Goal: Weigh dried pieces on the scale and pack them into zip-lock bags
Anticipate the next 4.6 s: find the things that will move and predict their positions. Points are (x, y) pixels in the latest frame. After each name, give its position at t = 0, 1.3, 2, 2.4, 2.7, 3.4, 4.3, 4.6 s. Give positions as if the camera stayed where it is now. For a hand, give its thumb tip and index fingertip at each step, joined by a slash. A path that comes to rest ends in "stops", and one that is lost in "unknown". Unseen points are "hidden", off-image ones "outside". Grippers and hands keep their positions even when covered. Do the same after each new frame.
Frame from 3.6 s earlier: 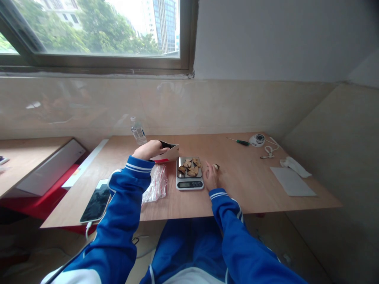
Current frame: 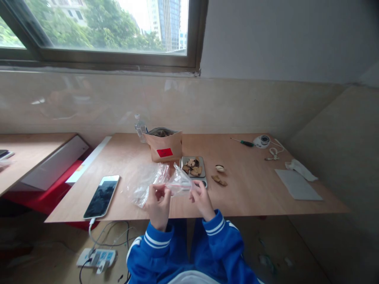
clear zip-lock bag with red seal: (179, 181) (175, 178) (174, 182) (175, 186) (177, 186) (169, 182) (173, 180) (174, 178)
bunch of dried slices: (192, 167) (193, 165) (189, 165) (188, 167) (187, 167) (172, 182) (174, 183) (175, 181)
left hand: (168, 188)/(166, 187) (165, 179)/(166, 171) (166, 182)/(168, 175) (165, 183)/(168, 175) (168, 183)/(170, 175) (162, 180)/(162, 173) (167, 176)/(166, 172) unknown
right hand: (188, 187)/(189, 183) (204, 170)/(207, 170) (189, 168)/(185, 165) (198, 165)/(195, 162) (196, 163)/(195, 159) (191, 166)/(184, 163) (196, 160)/(193, 162) (178, 166)/(176, 168)

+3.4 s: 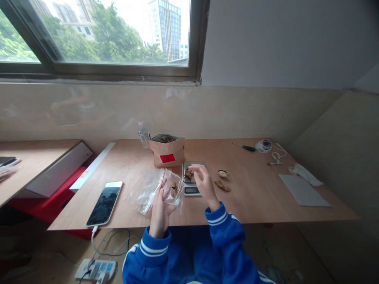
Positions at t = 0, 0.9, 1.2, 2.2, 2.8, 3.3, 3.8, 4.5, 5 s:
clear zip-lock bag with red seal: (172, 189) (176, 186) (177, 184) (182, 179) (191, 188) (198, 194) (200, 196) (199, 198) (194, 198)
bunch of dried slices: (175, 188) (177, 189) (179, 187) (183, 180) (193, 191) (197, 196) (200, 197) (200, 201) (196, 200)
right hand: (194, 172)/(187, 169) (199, 166)/(196, 168) (181, 172)/(179, 174) (186, 190)/(194, 170) (208, 183)/(203, 178) (212, 179)/(210, 174) (215, 187)/(214, 186) (219, 191)/(217, 190) (204, 190)/(205, 181)

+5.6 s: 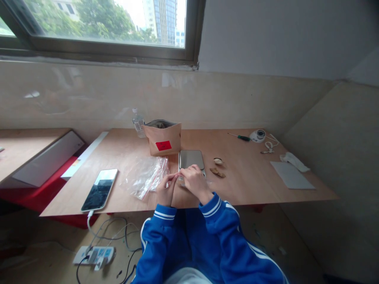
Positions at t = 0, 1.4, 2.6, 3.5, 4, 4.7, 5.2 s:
left hand: (177, 177)/(178, 176) (174, 180)/(175, 178) (171, 183)/(174, 180) (180, 180)/(181, 178) (181, 179)/(182, 180) (181, 179)/(182, 178) (176, 178)/(177, 178)
right hand: (181, 173)/(181, 177) (178, 177)/(178, 178) (175, 180)/(176, 182) (184, 176)/(184, 180) (186, 176)/(185, 180) stops

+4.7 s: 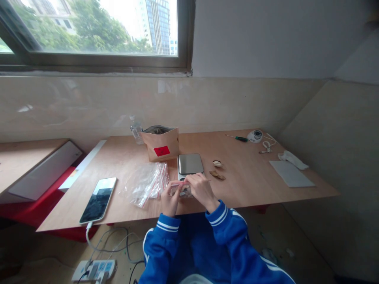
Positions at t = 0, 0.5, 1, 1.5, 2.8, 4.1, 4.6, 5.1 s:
clear zip-lock bag with red seal: (184, 190) (185, 191) (186, 189) (189, 190) hidden (217, 154) stops
long brown dried slice: (217, 175) (217, 175) (217, 175) (217, 175) (217, 175) (219, 173) (194, 165) (194, 165)
bunch of dried slices: (185, 192) (185, 193) (186, 191) (189, 192) hidden (217, 155) stops
left hand: (182, 184)/(182, 184) (177, 183)/(177, 183) (175, 180)/(175, 180) (172, 178)/(176, 180) (175, 180)/(181, 180) (158, 138)/(158, 130) (162, 142)/(162, 145) (170, 147)/(168, 148)
right hand: (188, 181)/(186, 186) (189, 181)/(187, 185) (195, 179)/(193, 183) (201, 179)/(199, 181) unknown

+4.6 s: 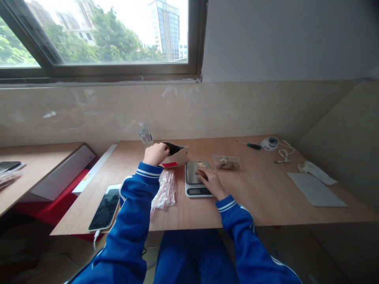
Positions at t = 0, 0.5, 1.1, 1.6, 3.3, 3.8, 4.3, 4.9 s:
left hand: (169, 150)/(168, 153) (177, 154)/(175, 156) (171, 154)/(173, 154) unknown
right hand: (201, 175)/(198, 170) (231, 190)/(224, 184) (231, 189)/(224, 185) (231, 189)/(225, 185) (230, 190)/(223, 187) (231, 190)/(224, 190) stops

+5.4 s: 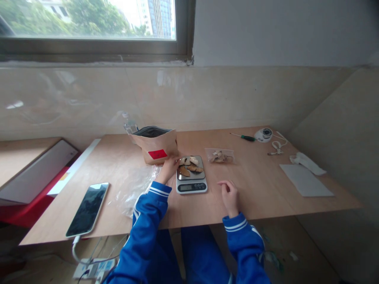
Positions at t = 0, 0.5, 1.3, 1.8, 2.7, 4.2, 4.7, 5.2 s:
clear zip-lock bag with red seal: hidden hidden (155, 185) (162, 188) (166, 180) hidden hidden (168, 182)
left hand: (180, 160)/(183, 160) (157, 171)/(163, 169) (153, 191)/(154, 188) (164, 188)/(163, 182) (172, 195)/(172, 197) unknown
right hand: (224, 184)/(218, 186) (227, 185)/(221, 184) (228, 186)/(223, 184) (184, 195)/(180, 187) (180, 188)/(173, 185) (187, 173)/(182, 170) (190, 175)/(186, 172) (179, 173)/(173, 170)

